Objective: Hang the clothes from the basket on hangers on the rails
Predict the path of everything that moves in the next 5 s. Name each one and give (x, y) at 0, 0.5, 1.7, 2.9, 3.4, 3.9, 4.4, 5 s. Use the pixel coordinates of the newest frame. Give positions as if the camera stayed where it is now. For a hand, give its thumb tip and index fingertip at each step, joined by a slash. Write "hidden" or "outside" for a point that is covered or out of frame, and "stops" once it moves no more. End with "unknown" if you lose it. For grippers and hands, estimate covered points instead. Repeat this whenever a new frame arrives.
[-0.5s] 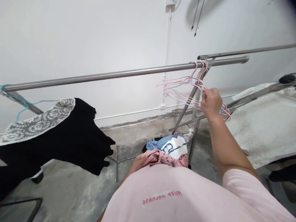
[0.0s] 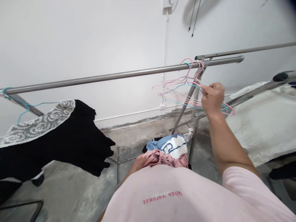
pink sweater with black spots: hidden (154, 157) (155, 150) (150, 148) (156, 140) (155, 138) (153, 136) (130, 145)
pink hanger: (180, 82) (178, 111) (159, 133) (161, 140) (167, 126) (157, 118) (166, 120) (109, 121)
right hand: (204, 90)/(200, 87) (183, 122)/(185, 119) (170, 134)/(171, 138) (169, 142)/(172, 145) (171, 128)/(170, 128) (156, 118)/(157, 118) (164, 118)/(167, 118) (156, 138)/(153, 137)

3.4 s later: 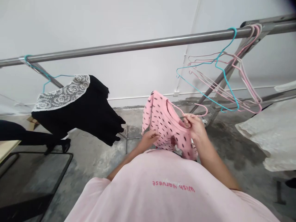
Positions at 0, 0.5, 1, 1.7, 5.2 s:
pink sweater with black spots: (166, 126) (166, 124) (164, 122) (140, 127) (89, 109)
pink hanger: (181, 113) (171, 104) (182, 107) (122, 100) (61, 77)
white top with blue trim: (190, 137) (190, 137) (190, 137) (190, 137) (152, 130)
right hand: (185, 116)/(184, 116) (170, 103)/(171, 103) (180, 104)/(183, 105) (168, 124)/(164, 123) (171, 125)/(170, 123)

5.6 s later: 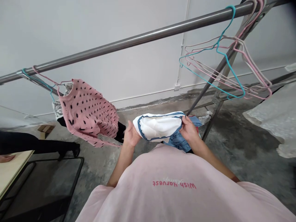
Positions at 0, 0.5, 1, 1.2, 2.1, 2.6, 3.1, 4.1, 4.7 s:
white top with blue trim: (158, 126) (152, 133) (161, 121) (165, 117) (172, 135) (149, 142) (147, 146) (152, 128) (142, 132)
turquoise hanger: (216, 69) (216, 69) (216, 69) (216, 69) (216, 69) (209, 63) (213, 65) (171, 98) (161, 117)
left hand: (131, 119)/(141, 119) (153, 129)/(153, 124) (139, 125)/(139, 119) (131, 128)/(133, 122) (149, 145)/(154, 143) (141, 139)/(144, 132) (141, 142)/(142, 136) (144, 120)/(142, 119) (130, 121)/(127, 121)
right hand: (181, 116)/(181, 116) (160, 132)/(159, 121) (178, 112)/(178, 112) (190, 107)/(192, 104) (191, 110)/(191, 106) (217, 86)/(229, 70) (225, 86)/(225, 80) (190, 109)/(185, 112) (168, 119)/(166, 121)

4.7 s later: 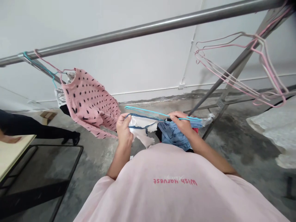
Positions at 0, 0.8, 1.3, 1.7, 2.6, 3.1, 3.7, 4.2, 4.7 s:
white top with blue trim: (143, 128) (145, 135) (142, 137) (143, 133) (150, 130) (147, 134) (149, 132) (151, 126) (155, 129)
turquoise hanger: (164, 115) (162, 121) (167, 133) (164, 122) (166, 120) (160, 123) (154, 123) (148, 116) (150, 117)
left hand: (131, 116)/(129, 116) (137, 121)/(134, 121) (140, 124)/(137, 124) (128, 120)/(125, 120) (142, 120)/(142, 119) (133, 122)/(135, 120) (129, 124)/(130, 120) (128, 120)/(128, 118) (130, 121)/(131, 118)
right hand: (171, 118)/(168, 120) (176, 124)/(174, 126) (174, 123)/(173, 127) (172, 121)/(172, 124) (181, 114)/(174, 113) (171, 136)/(167, 133) (178, 119)/(178, 120) (185, 122)/(183, 120) (182, 122)/(182, 119)

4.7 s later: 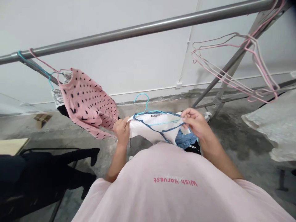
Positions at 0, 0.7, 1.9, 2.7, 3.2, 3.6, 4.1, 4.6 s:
white top with blue trim: (155, 128) (154, 128) (149, 135) (128, 115) (109, 97) stops
turquoise hanger: (149, 116) (156, 117) (135, 111) (101, 89) (75, 72) stops
light blue denim shirt: (186, 138) (186, 138) (186, 138) (186, 138) (186, 138) (186, 138) (186, 120) (184, 120)
left hand: (130, 120)/(130, 118) (134, 118)/(135, 116) (143, 118)/(142, 115) unknown
right hand: (181, 119)/(181, 116) (179, 121)/(182, 124) (157, 138)/(152, 125) (162, 138)/(159, 135) (178, 126)/(175, 123) (186, 131)/(186, 130) (170, 141)/(169, 137) (170, 134)/(173, 136)

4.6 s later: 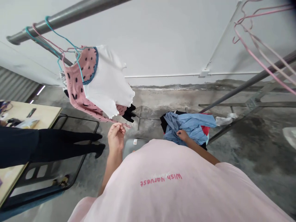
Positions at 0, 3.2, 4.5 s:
light blue denim shirt: (187, 128) hidden (130, 154)
pale whitish-pink hanger: hidden (166, 122) (175, 121)
right hand: (176, 130)/(178, 133) (177, 135)/(180, 133) (173, 117)/(172, 123)

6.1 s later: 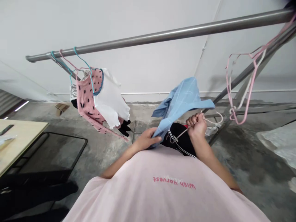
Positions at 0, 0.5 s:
light blue denim shirt: (180, 104) (183, 115)
pale whitish-pink hanger: (197, 122) (180, 109)
right hand: (202, 110)/(198, 117) (180, 104)/(181, 105)

